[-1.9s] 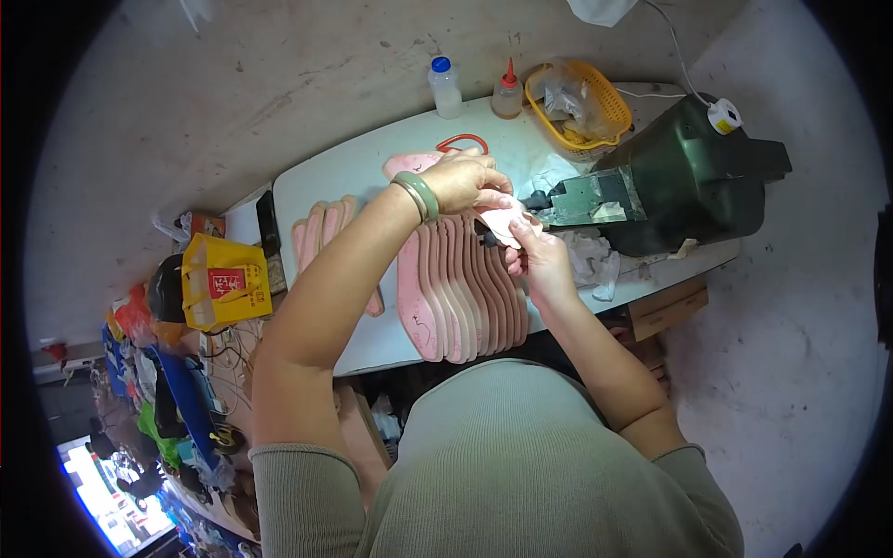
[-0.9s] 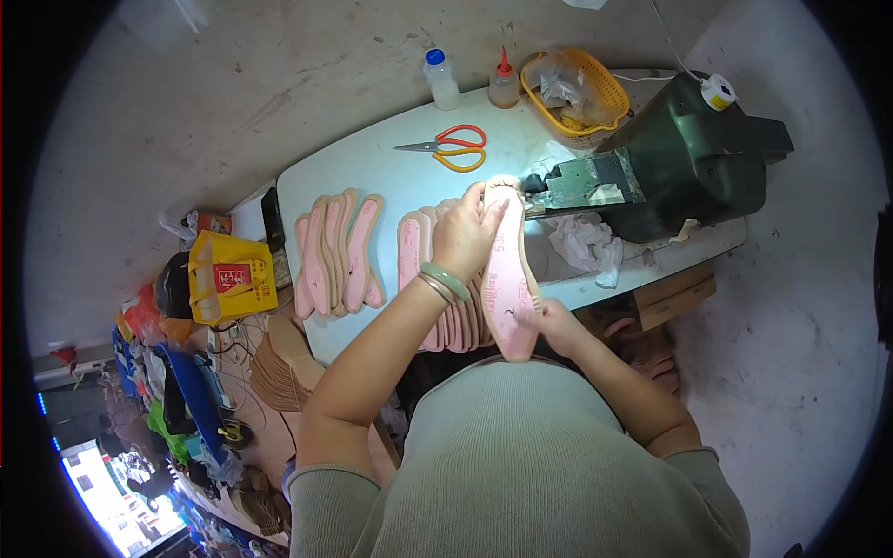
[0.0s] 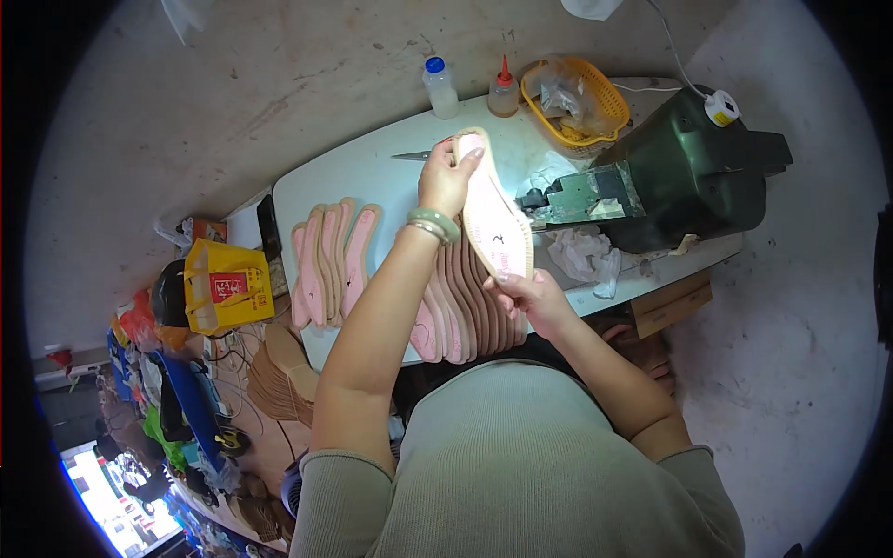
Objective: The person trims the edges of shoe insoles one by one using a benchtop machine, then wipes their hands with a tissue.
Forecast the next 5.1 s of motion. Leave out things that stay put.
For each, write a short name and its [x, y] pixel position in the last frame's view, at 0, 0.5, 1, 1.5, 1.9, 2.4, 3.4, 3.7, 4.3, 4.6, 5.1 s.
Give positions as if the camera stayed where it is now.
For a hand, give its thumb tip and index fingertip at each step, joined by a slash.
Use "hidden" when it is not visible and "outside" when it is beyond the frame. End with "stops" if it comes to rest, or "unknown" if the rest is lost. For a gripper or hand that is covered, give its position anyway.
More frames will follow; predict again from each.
pink insole with tan edge: [491, 212] [428, 266] [328, 279] [350, 263] stops
pink insole with tan edge: [423, 324] [423, 324] [423, 324] [403, 304] [408, 301] [450, 273] [476, 213] [459, 200] [438, 219] [448, 252] [486, 285]
left hand: [479, 150]/[467, 150] [449, 239]/[441, 218] [375, 258]/[349, 230] [421, 288]/[382, 265] [413, 286]/[378, 274] [441, 261]/[452, 270] [468, 166]/[443, 152] [499, 208]/[498, 182] [488, 206]/[480, 190] [488, 214]/[477, 203] [500, 225]/[484, 210]
right hand: [501, 276]/[486, 288] [473, 269]/[460, 273] [476, 304]/[469, 303] [437, 311]/[442, 289] [440, 308]/[445, 288] [463, 283]/[456, 256] [513, 262]/[498, 269] [512, 231]/[505, 245] [512, 218]/[507, 238] [512, 224]/[506, 244] [526, 228]/[519, 250]

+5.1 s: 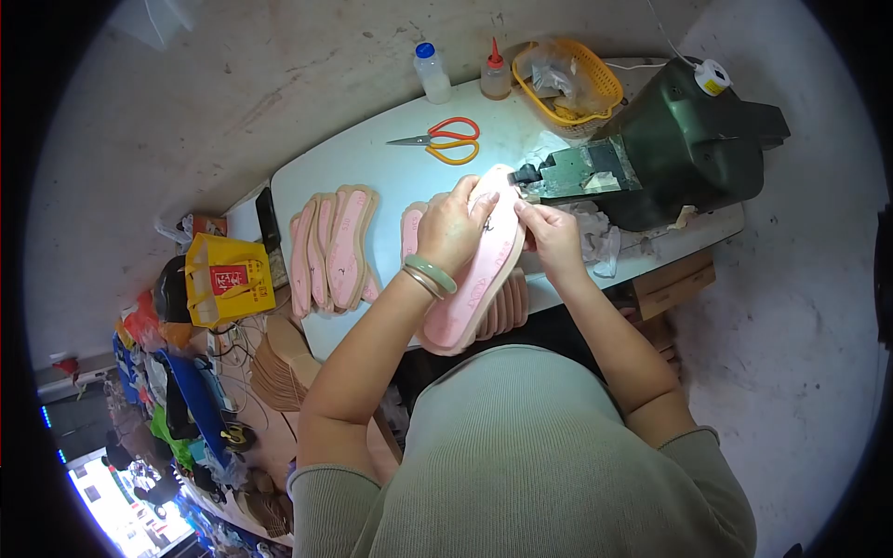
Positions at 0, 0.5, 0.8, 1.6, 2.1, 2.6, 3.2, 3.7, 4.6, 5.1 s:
pink insole with tan edge: [481, 261] [508, 239] [503, 221] [473, 176] [437, 205] [504, 257] [496, 213] [360, 248] stops
pink insole with tan edge: [413, 237] [413, 237] [413, 237] [413, 237] [413, 237] [413, 237] [413, 237] [413, 237] [428, 260] [457, 237]
left hand: [493, 200]/[477, 187] [488, 176]/[468, 174] [468, 156]/[454, 158] [499, 185]/[499, 162] [488, 177]/[487, 171] [495, 189]/[480, 171] [483, 151]/[464, 136] [419, 261]/[397, 244] [423, 250]/[417, 242] [461, 215]/[465, 211]
right hand: [519, 202]/[514, 225] [529, 240]/[522, 257] [527, 221]/[523, 230] [509, 211]/[497, 220] [513, 202]/[500, 218] [508, 288]/[499, 289] [510, 234]/[500, 236] [467, 278]/[464, 269] [451, 276]/[441, 255] [483, 244]/[476, 214]

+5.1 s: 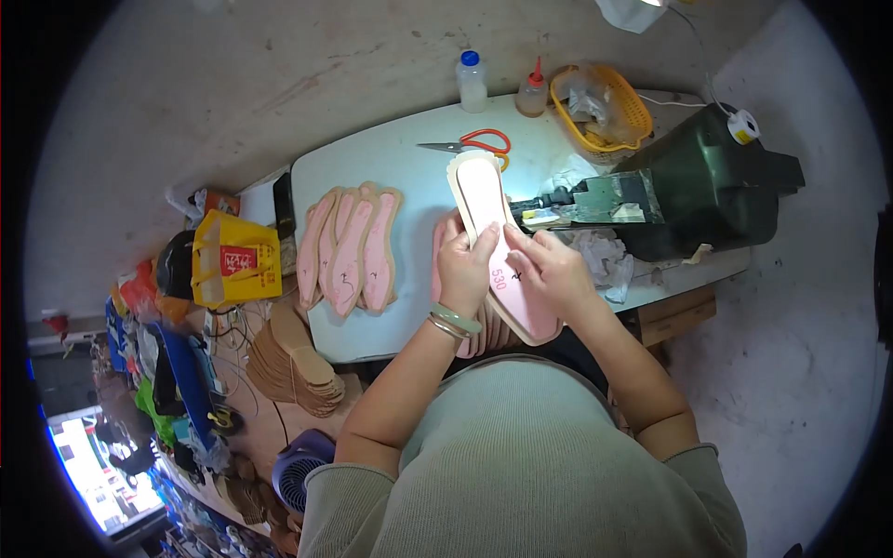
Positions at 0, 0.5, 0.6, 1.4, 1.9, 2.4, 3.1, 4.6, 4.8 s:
pink insole with tan edge: [500, 251] [527, 203] [524, 194] [485, 197] [488, 241] [542, 264] [541, 207] [510, 277] [536, 280]
left hand: [496, 228]/[498, 225] [512, 178]/[512, 181] [505, 165]/[488, 155] [516, 197]/[511, 181] [515, 204]/[507, 193] [533, 210]/[511, 196] [494, 147]/[478, 150] [525, 210]/[518, 196] [531, 212]/[518, 196]
right hand: [515, 259]/[511, 230] [536, 282]/[517, 290] [536, 268]/[519, 277] [538, 219]/[527, 233] [548, 225]/[537, 241] [539, 284]/[524, 291] [556, 275]/[540, 275] [540, 248]/[525, 259] [520, 297]/[511, 293]

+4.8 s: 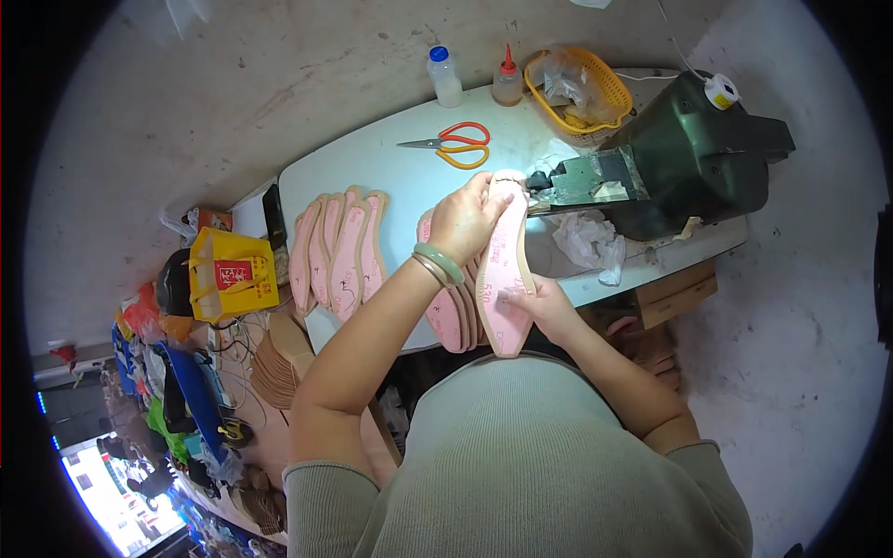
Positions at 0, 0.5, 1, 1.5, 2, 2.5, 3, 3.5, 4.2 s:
pink insole with tan edge: [505, 265] [490, 220] [381, 241] stops
pink insole with tan edge: [440, 300] [440, 300] [428, 284] [444, 262] [509, 212] [489, 179] [455, 165] [445, 205] [511, 255]
left hand: [507, 199]/[494, 185] [484, 149]/[476, 144] [439, 260]/[408, 241] [448, 251]/[460, 258] [510, 193]/[500, 186] [479, 148]/[436, 120] [495, 185]/[495, 163] [493, 190]/[485, 178] [511, 200]/[489, 188]
right hand: [503, 286]/[495, 283] [529, 244]/[519, 249] [473, 285]/[475, 282] [466, 274]/[461, 244] [543, 225]/[542, 207] [517, 246]/[503, 255] [514, 212]/[503, 221] [521, 205]/[512, 219] [521, 263]/[507, 281]

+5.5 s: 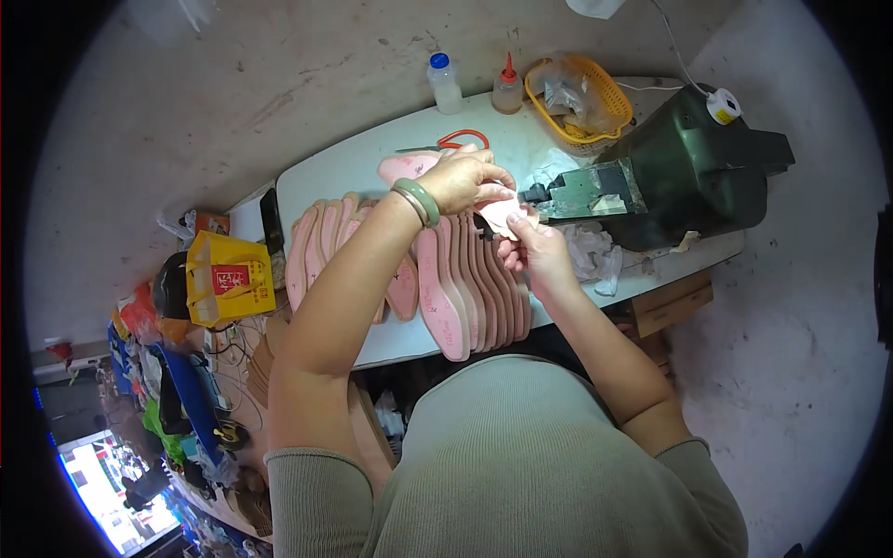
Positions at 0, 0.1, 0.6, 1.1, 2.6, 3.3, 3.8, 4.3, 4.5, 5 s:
pink insole with tan edge: [463, 190] [454, 199] [470, 274] [514, 250] [366, 260] stops
pink insole with tan edge: [438, 294] [438, 294] [438, 294] [438, 294] [423, 282] [480, 247] [498, 211] [470, 183] [458, 183] [435, 223]
left hand: [505, 197]/[504, 188] [504, 198]/[504, 188] [502, 200]/[492, 190] [506, 168]/[491, 164] [424, 278]/[435, 276] [474, 231]/[478, 226] [488, 182]/[490, 187] [500, 200]/[504, 173] [492, 192]/[493, 173] [487, 200]/[482, 189]
right hand: [513, 214]/[500, 234] [516, 213]/[504, 233] [519, 268]/[503, 281] [530, 275]/[518, 276] [459, 280]/[450, 267] [494, 262]/[499, 225] [534, 280]/[514, 292] [523, 227]/[514, 243] [518, 224]/[510, 239] [524, 216]/[514, 232]

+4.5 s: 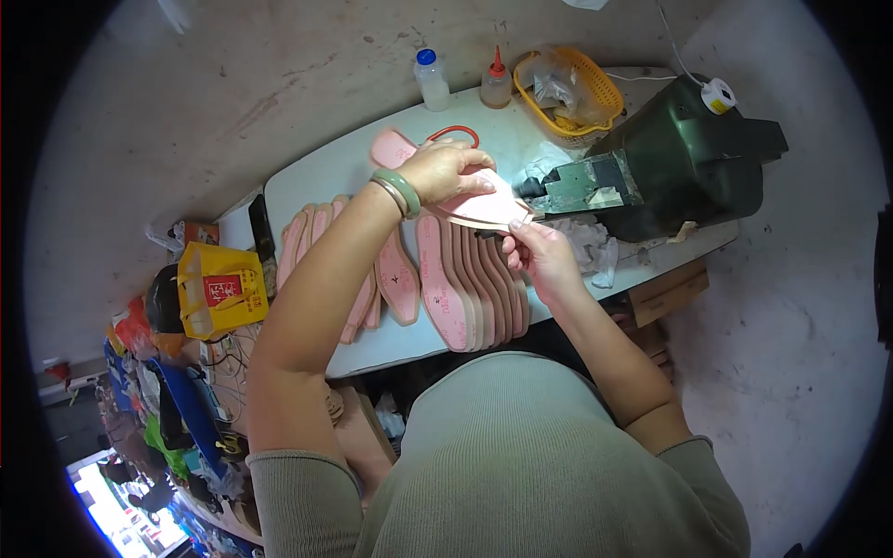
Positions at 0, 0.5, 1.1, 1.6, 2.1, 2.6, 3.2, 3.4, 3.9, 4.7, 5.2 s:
pink insole with tan edge: [455, 183] [433, 222] [481, 275] [508, 259] [501, 222] [481, 186] [443, 204] [449, 245] [513, 258] [387, 257] [366, 269]
pink insole with tan edge: [438, 286] [438, 286] [438, 286] [438, 286] [438, 286] [438, 286] [438, 286] [438, 286] [438, 286] [438, 286] [418, 307]
left hand: [486, 189]/[486, 169] [482, 197]/[475, 187] [495, 218]/[481, 202] [499, 198]/[479, 187] [468, 161]/[455, 163] [466, 133]/[437, 120] [491, 195]/[490, 183] [490, 198]/[487, 185] [500, 186]/[481, 168] [394, 184]/[383, 173] [442, 277]/[412, 254]
right hand: [514, 221]/[507, 237] [520, 213]/[511, 229] [517, 238]/[506, 254] [531, 257]/[513, 272] [529, 233]/[526, 243] [522, 238]/[503, 240] [516, 213]/[502, 231] [517, 232]/[502, 244] [520, 300]/[506, 297] [482, 281]/[473, 288] [468, 296]/[468, 293]

